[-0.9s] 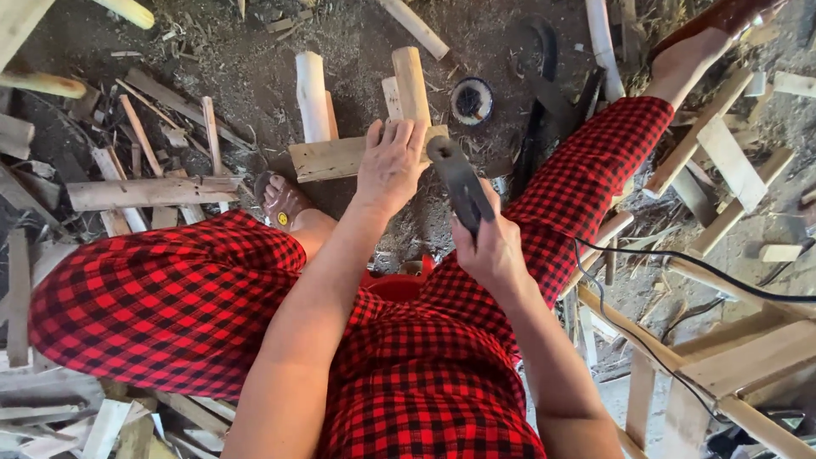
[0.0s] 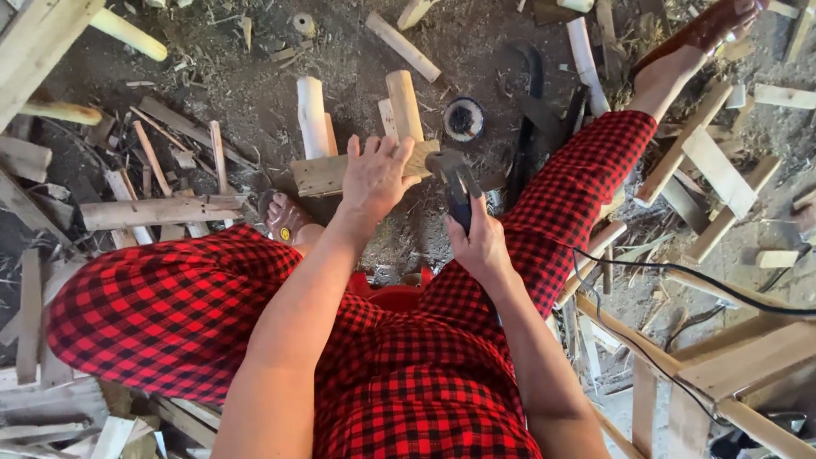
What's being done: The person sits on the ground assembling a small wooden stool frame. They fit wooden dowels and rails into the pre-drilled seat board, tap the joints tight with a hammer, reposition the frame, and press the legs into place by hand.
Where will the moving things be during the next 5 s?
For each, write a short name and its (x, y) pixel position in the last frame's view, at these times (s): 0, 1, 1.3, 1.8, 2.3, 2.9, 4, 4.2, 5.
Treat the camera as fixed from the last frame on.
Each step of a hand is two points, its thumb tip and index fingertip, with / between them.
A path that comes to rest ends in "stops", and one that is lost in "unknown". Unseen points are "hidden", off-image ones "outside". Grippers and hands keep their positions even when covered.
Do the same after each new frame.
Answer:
claw hammer: (458, 191) (446, 192) (477, 206) (477, 206) (462, 207) (441, 225) (447, 199) (459, 195) (447, 189)
right hand: (446, 219)/(464, 184) (438, 219)/(454, 182) (456, 236)/(482, 197) (455, 238)/(478, 199) (446, 238)/(464, 202) (449, 245)/(451, 206) (451, 230)/(460, 191) (458, 218)/(466, 178) (449, 221)/(451, 187)

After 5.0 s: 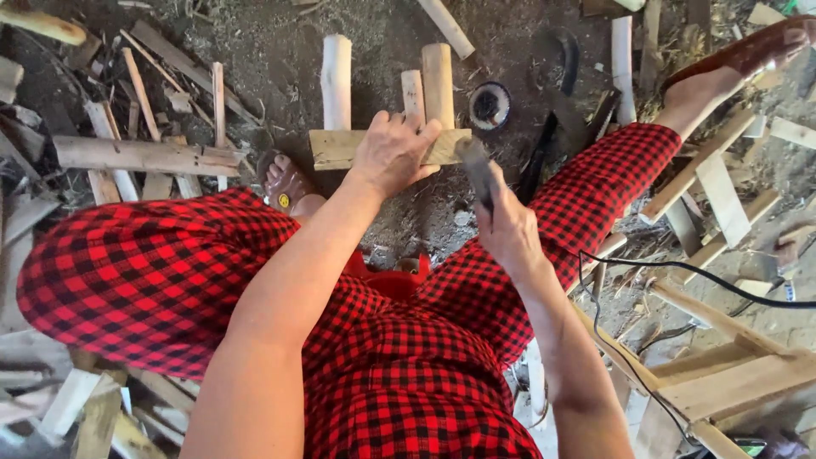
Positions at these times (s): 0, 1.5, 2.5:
claw hammer: (479, 176) (465, 245) (465, 245)
small wooden stool frame: (377, 144) (404, 150) (424, 125)
left hand: (430, 168)/(427, 131) (327, 136)/(329, 123) (377, 170)/(365, 106)
right hand: (473, 209)/(481, 173) (457, 176)/(480, 130) (510, 121)/(508, 111)

